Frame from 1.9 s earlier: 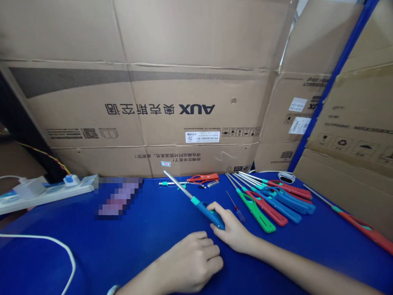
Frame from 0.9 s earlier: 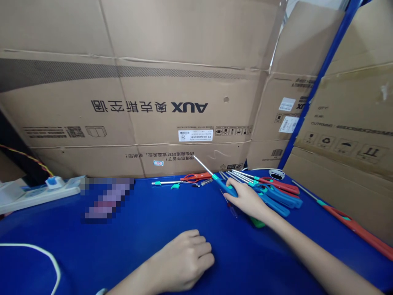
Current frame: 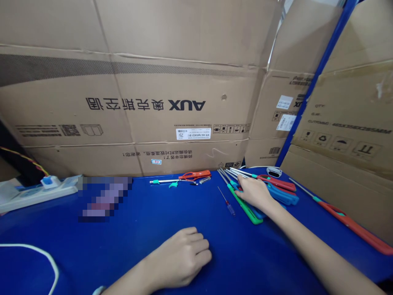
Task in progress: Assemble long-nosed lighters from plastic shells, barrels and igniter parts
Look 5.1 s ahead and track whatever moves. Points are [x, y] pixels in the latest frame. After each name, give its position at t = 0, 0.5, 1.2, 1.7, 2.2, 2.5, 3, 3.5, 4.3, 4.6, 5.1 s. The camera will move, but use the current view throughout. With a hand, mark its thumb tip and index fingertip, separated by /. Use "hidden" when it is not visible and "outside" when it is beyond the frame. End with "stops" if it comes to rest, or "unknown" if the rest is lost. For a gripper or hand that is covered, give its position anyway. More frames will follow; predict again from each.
red lighter shell half: [196, 173] [196, 173] [193, 174] [191, 174] [188, 185] [186, 203] [192, 213] [195, 204] [194, 205] [196, 205] [197, 205]
red lighter shell half: [196, 176] [196, 176] [193, 177] [191, 177] [188, 189] [189, 208] [193, 219] [197, 218] [196, 218] [198, 216] [199, 216]
metal barrel with green collar and igniter wires: [163, 181] [163, 181] [163, 181] [163, 182] [158, 191] [150, 212] [149, 226] [150, 224] [150, 224] [142, 222] [142, 222]
green plastic trigger: [173, 184] [173, 184] [173, 184] [173, 184] [169, 194] [163, 218] [163, 235] hidden hidden hidden hidden
clear gas tank: [204, 180] [204, 180] [204, 180] [204, 180] [199, 192] [202, 213] [208, 227] stops
left hand: [207, 257]/[202, 265] [206, 257]/[201, 266] [179, 214]/[187, 213] [166, 191]/[171, 179] [167, 197]/[173, 193] [161, 218]/[168, 214] [167, 223]/[172, 219] [175, 211]/[179, 207] [176, 215]/[182, 213] [184, 225]/[191, 227] [186, 228]/[189, 233]
right hand: [237, 190]/[239, 183] [239, 188]/[240, 185] [208, 175]/[205, 172] [200, 177]/[195, 174] [200, 187]/[194, 186] [203, 206]/[195, 202] [206, 219]/[197, 212] [208, 209]/[202, 203] [207, 211]/[208, 213] [213, 215]/[215, 217] [216, 200]/[215, 204]

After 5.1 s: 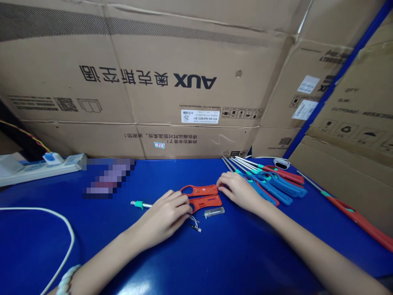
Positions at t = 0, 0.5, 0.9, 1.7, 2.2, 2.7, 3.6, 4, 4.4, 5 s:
red lighter shell half: [201, 190] [199, 190] [195, 190] [193, 187] [189, 188] stops
tiny metal valve part: hidden hidden hidden hidden hidden hidden [200, 194] [201, 190] [206, 188] [206, 192]
left hand: [189, 212]/[191, 217] [188, 211]/[191, 216] [186, 209]/[191, 212] [181, 202]/[187, 194] [181, 203]/[188, 196] [180, 202]/[188, 194] [203, 193]/[202, 199] [183, 182]/[183, 173] [146, 179]/[139, 169] [207, 196]/[210, 197]
right hand: [220, 187]/[218, 190] [210, 187]/[211, 192] [204, 188]/[207, 191] [215, 188]/[217, 192] [196, 185]/[197, 187] [197, 184]/[198, 187] [202, 192]/[204, 198] [206, 190]/[205, 195] [210, 186]/[210, 192] [209, 190]/[210, 196]

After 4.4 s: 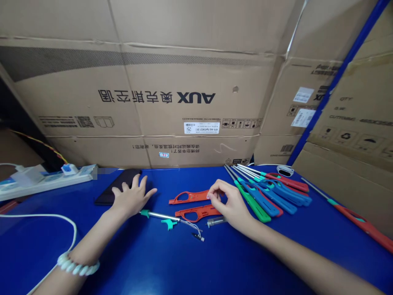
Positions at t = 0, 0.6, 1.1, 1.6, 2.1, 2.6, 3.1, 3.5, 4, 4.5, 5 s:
clear gas tank: [216, 221] [216, 221] [214, 222] [216, 224] [210, 201] [207, 204] [206, 209] [206, 209] [205, 209] [205, 209] [205, 203]
tiny metal valve part: [208, 197] [208, 201] [198, 213] [200, 213] [200, 209] [200, 207] [200, 211] [200, 211] [199, 211] [199, 211] [200, 203]
left hand: [152, 188]/[146, 178] [209, 205]/[212, 206] [199, 207]/[197, 215] [200, 209]/[197, 219] [201, 203]/[199, 215] [202, 206]/[198, 218] [203, 210]/[199, 224] [203, 211]/[199, 222] [202, 210]/[199, 221] [202, 211]/[200, 221] [200, 204]/[198, 214]
right hand: [212, 195]/[212, 200] [211, 199]/[212, 204] [210, 219]/[213, 221] [217, 227]/[216, 222] [210, 205]/[209, 207] [207, 207]/[207, 209] [205, 210]/[206, 211] [206, 209]/[205, 209] [206, 209]/[206, 210] [207, 209]/[206, 209] [206, 204]/[206, 206]

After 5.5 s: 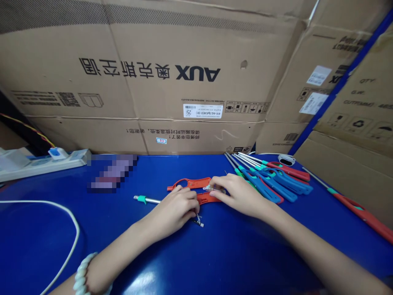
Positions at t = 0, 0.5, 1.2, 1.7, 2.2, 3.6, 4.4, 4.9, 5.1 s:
clear gas tank: [212, 188] [211, 192] [208, 197] stops
left hand: [195, 211]/[197, 216] [193, 199]/[194, 206] [198, 196]/[196, 200] [199, 196]/[196, 202] stops
right hand: [211, 192]/[212, 192] [210, 196]/[212, 199] [207, 200]/[207, 203] stops

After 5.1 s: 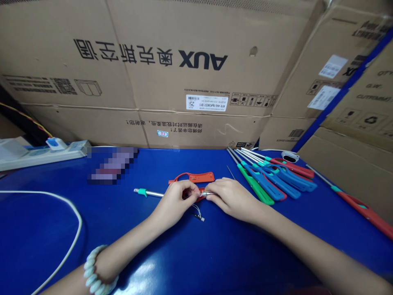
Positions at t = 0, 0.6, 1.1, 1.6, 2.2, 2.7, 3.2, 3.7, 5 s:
metal barrel with green collar and igniter wires: [155, 194] [155, 194] [155, 194] [156, 195] [156, 199] [156, 206] [157, 199] [159, 191] [157, 190]
clear gas tank: [209, 193] [208, 193] [209, 194] [208, 198] [204, 212] [209, 207] [211, 196] [213, 183] [210, 191]
left hand: [199, 192]/[200, 199] [200, 192]/[199, 198] [201, 193]/[199, 198] [166, 190]/[171, 192] [164, 196]/[170, 200] [162, 208]/[171, 209] [167, 200]/[170, 203] [175, 189]/[176, 192] [174, 188]/[174, 195]
right hand: [207, 196]/[208, 199] [207, 196]/[207, 199] [207, 196]/[209, 200] [207, 200]/[208, 204] [197, 221]/[201, 217] [207, 219]/[209, 213] [207, 205]/[209, 200] [209, 187]/[208, 187] [206, 194]/[204, 193]

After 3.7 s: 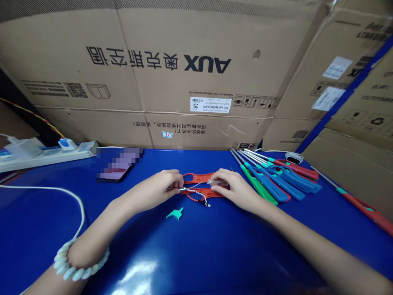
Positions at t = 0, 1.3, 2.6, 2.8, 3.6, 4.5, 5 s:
clear gas tank: [217, 183] [213, 190] [218, 191] [218, 192] [217, 194] stops
left hand: [180, 188]/[181, 191] [178, 187]/[179, 194] [178, 190]/[180, 198] [178, 190]/[180, 198] [184, 192]/[188, 195] [190, 193]/[193, 197] [192, 193]/[193, 197]
right hand: [212, 187]/[212, 187] [209, 194]/[208, 193] [221, 192]/[217, 193] [220, 194]/[217, 193] stops

